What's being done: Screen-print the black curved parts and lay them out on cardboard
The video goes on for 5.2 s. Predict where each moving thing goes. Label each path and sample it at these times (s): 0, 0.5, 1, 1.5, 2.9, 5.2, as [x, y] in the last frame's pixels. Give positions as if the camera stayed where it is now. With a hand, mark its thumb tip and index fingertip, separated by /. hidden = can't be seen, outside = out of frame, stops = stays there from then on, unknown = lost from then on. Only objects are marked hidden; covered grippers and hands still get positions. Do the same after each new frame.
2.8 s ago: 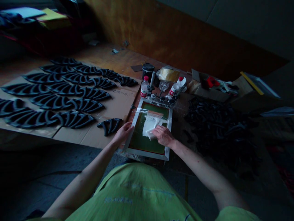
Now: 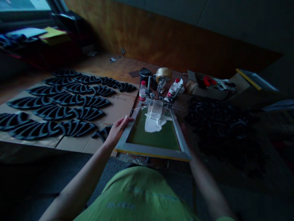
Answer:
screen-printing frame with green mesh: [154, 131] [150, 133] [151, 133] [160, 114] [171, 97] [154, 128]
clear plastic squeegee: [156, 111] [154, 127] [154, 137] [159, 104] stops
nested bunch of black curved parts: [104, 133] [104, 133] [104, 133] [104, 133] [111, 132] [123, 96]
black curved part: hidden hidden hidden [153, 132] [96, 135] hidden
left hand: [129, 117]/[134, 119] [133, 132]/[133, 128] [134, 131]/[132, 126] [124, 102]/[134, 104] [100, 136]/[92, 142] [130, 110]/[136, 114]
right hand: [173, 126]/[170, 122] [153, 131]/[153, 131] [153, 139]/[151, 138] [177, 112]/[176, 113] [201, 133]/[197, 130] [179, 121]/[177, 117]

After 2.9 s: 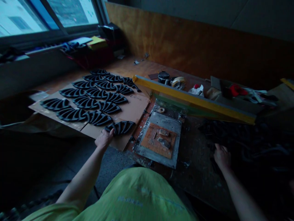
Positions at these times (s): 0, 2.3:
screen-printing frame with green mesh: [186, 103] [164, 132]
nested bunch of black curved parts: [123, 128] [138, 96]
left hand: [114, 129]/[107, 133] [142, 110]/[147, 115]
right hand: [217, 150]/[212, 144] [191, 130]/[190, 126]

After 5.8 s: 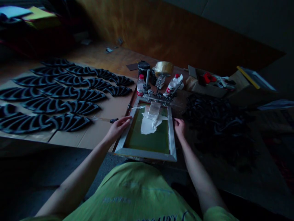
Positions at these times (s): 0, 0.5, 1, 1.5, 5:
screen-printing frame with green mesh: [148, 131] [148, 128] [148, 129] [157, 107] hidden
clear plastic squeegee: [154, 111] [151, 128] [150, 135] [160, 90] [160, 90]
black curved part: hidden hidden hidden [152, 129] [143, 126]
left hand: [130, 119]/[132, 117] [132, 126]/[130, 121] [132, 126]/[130, 121] [122, 92]/[131, 96] [145, 134]/[142, 135]

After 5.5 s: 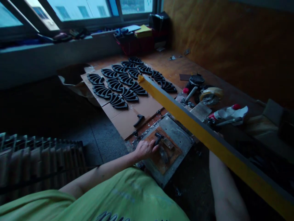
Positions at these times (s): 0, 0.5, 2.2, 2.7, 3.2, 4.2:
clear bottle with red cap: [182, 97] [182, 97] [181, 98] [162, 91] [161, 110] [158, 157]
white tissue: hidden [205, 160] [165, 162] [171, 166] [169, 169] [174, 176]
left hand: [157, 147]/[154, 144] [160, 148]/[154, 145] [182, 103]/[181, 98] [163, 97]/[163, 92] unknown

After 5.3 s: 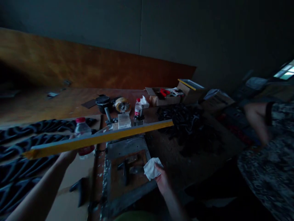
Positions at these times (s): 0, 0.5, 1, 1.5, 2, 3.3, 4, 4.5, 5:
white tissue: [153, 168] [158, 172] [156, 173] [152, 166] [149, 164] [143, 174] [147, 172] [162, 162] [175, 170]
black curved part: [124, 171] [124, 171] [124, 171] [123, 169] [133, 173] [133, 173] [137, 183] [147, 176] hidden
right hand: [155, 164]/[155, 162] [162, 169]/[162, 166] [159, 169]/[159, 166] [153, 164]/[154, 163] [150, 164]/[150, 163] [147, 175]/[140, 176] [144, 173]/[144, 166] [157, 162]/[160, 156] [172, 167]/[173, 163]

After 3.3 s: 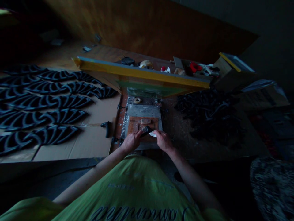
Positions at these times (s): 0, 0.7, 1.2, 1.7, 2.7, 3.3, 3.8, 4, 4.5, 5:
screen-printing frame with green mesh: [143, 81] [143, 81] [143, 81] [143, 81] [143, 81] [146, 98] [144, 119] [142, 118] [142, 119] [141, 121]
clear plastic squeegee: [147, 84] [147, 84] [147, 84] [147, 84] [147, 84] [147, 84] [147, 84] [147, 84] [147, 84] [142, 103]
white tissue: [153, 134] [158, 133] [172, 132] [182, 142] [183, 126] [175, 116] hidden hidden hidden hidden
black curved part: [146, 131] [148, 137] [157, 136] hidden hidden hidden hidden hidden hidden hidden
left hand: [142, 137]/[143, 135] [145, 140]/[149, 138] [154, 141]/[154, 139] unknown
right hand: [157, 136]/[151, 134] [155, 133]/[156, 129] [168, 130]/[171, 127] [181, 139]/[182, 137] [183, 128]/[186, 125] [176, 115]/[178, 113] unknown

